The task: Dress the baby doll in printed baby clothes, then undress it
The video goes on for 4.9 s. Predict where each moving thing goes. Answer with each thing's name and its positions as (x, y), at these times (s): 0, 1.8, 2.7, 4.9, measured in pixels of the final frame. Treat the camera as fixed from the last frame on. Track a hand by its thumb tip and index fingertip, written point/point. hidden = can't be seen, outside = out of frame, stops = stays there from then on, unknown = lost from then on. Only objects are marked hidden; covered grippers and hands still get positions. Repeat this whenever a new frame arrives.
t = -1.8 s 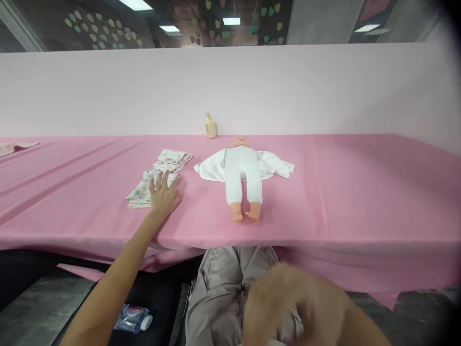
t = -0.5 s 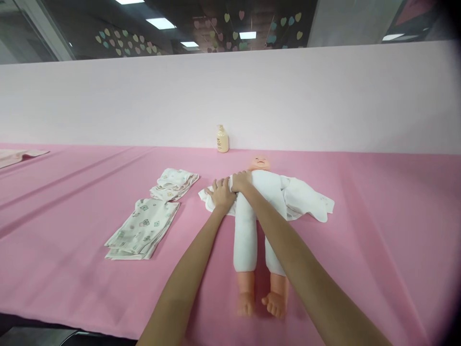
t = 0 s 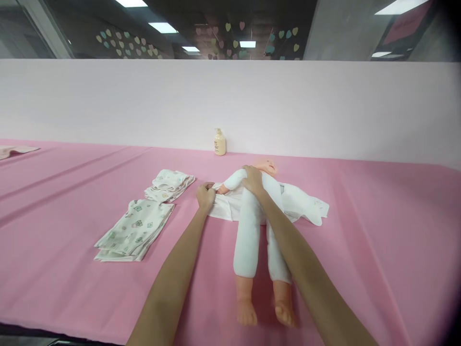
baby doll with white body: (260, 197) (237, 189) (227, 173) (228, 195)
left hand: (212, 191)/(216, 185) (233, 172)/(226, 163) (227, 172)/(219, 159) unknown
right hand: (246, 179)/(242, 170) (298, 200)/(293, 197) (237, 173)/(240, 169) unknown

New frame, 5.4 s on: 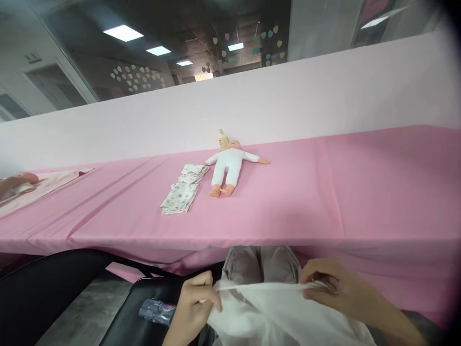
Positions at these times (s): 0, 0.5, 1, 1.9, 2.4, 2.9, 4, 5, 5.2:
white baby shirt with green print: (277, 314) (259, 260) (257, 237) (265, 228) (268, 250) (267, 226) (253, 238) (244, 236) (243, 239)
left hand: (218, 290)/(216, 314) (211, 255)/(220, 241) (224, 222)/(228, 210) (224, 221)/(233, 221) (236, 250)/(232, 262) (233, 225)/(236, 232) (240, 213)/(235, 216) (239, 210)/(231, 212) (237, 210)/(234, 206)
right hand: (301, 292)/(300, 289) (299, 238)/(283, 241) (282, 215)/(267, 214) (289, 192)/(283, 200) (282, 220)/(277, 228) (297, 215)/(293, 224) (278, 229)/(264, 241) (245, 217)/(252, 217) (244, 214)/(254, 215)

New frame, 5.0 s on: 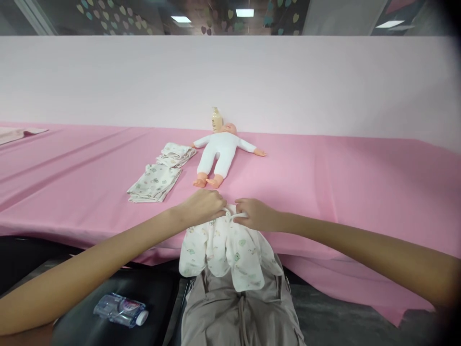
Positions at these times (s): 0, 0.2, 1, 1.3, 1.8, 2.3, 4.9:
white baby shirt with green print: (229, 245) (228, 248) (241, 260) (272, 251) (246, 294) (207, 285) outside
left hand: (227, 211)/(217, 212) (225, 210)/(221, 205) (247, 185)/(242, 194) (259, 208)/(275, 179) (237, 250)/(237, 246) (181, 240)/(190, 244) unknown
right hand: (234, 220)/(242, 222) (232, 217)/(245, 219) (258, 193)/(260, 183) (260, 221)/(264, 184) (257, 295)/(272, 258) (226, 315)/(223, 299) unknown

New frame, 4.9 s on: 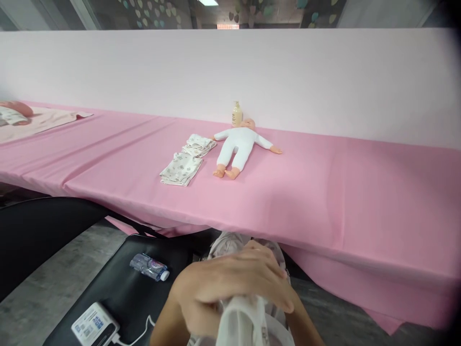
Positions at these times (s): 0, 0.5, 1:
white baby shirt with green print: (243, 322) (239, 255) (234, 250)
left hand: (238, 311)/(272, 308) (234, 244)/(235, 225) (246, 260)/(221, 224)

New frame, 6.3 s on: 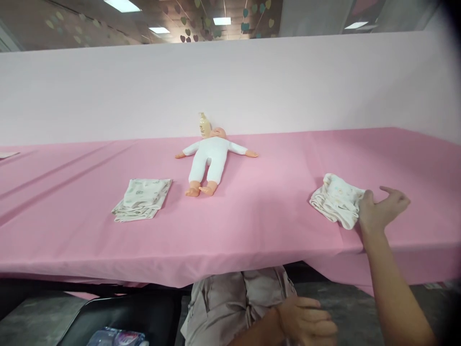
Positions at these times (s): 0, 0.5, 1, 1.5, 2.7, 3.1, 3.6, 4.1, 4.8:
white baby shirt with orange print: (339, 198) (339, 198) (339, 198) (339, 198) (220, 185) (230, 186) (238, 181) (247, 178) (240, 175)
right hand: (368, 196)/(380, 188) (368, 195)/(376, 188) (366, 193)/(360, 193) (345, 194)/(340, 195) (231, 145)/(224, 152) (234, 143)/(234, 142) (225, 140)/(226, 148) (259, 123)/(269, 127) (273, 130)/(270, 121)

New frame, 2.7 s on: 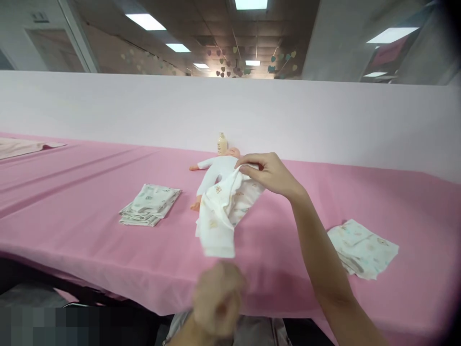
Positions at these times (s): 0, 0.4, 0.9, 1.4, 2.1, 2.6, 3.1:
white baby shirt with orange print: (227, 207) (237, 208) (246, 205) (255, 204) (249, 198) (248, 192) (274, 209)
left hand: (242, 282)/(248, 283) (244, 177)/(242, 174) (241, 169)/(245, 165) (232, 172)/(210, 181) (208, 178)/(210, 169) (185, 162)/(182, 172) (234, 158)/(230, 167)
right hand: (245, 168)/(237, 174) (248, 166)/(248, 165) (240, 163)/(240, 170) (276, 152)/(285, 156) (289, 159)/(287, 151) (335, 145)/(334, 142) (312, 178)/(314, 178)

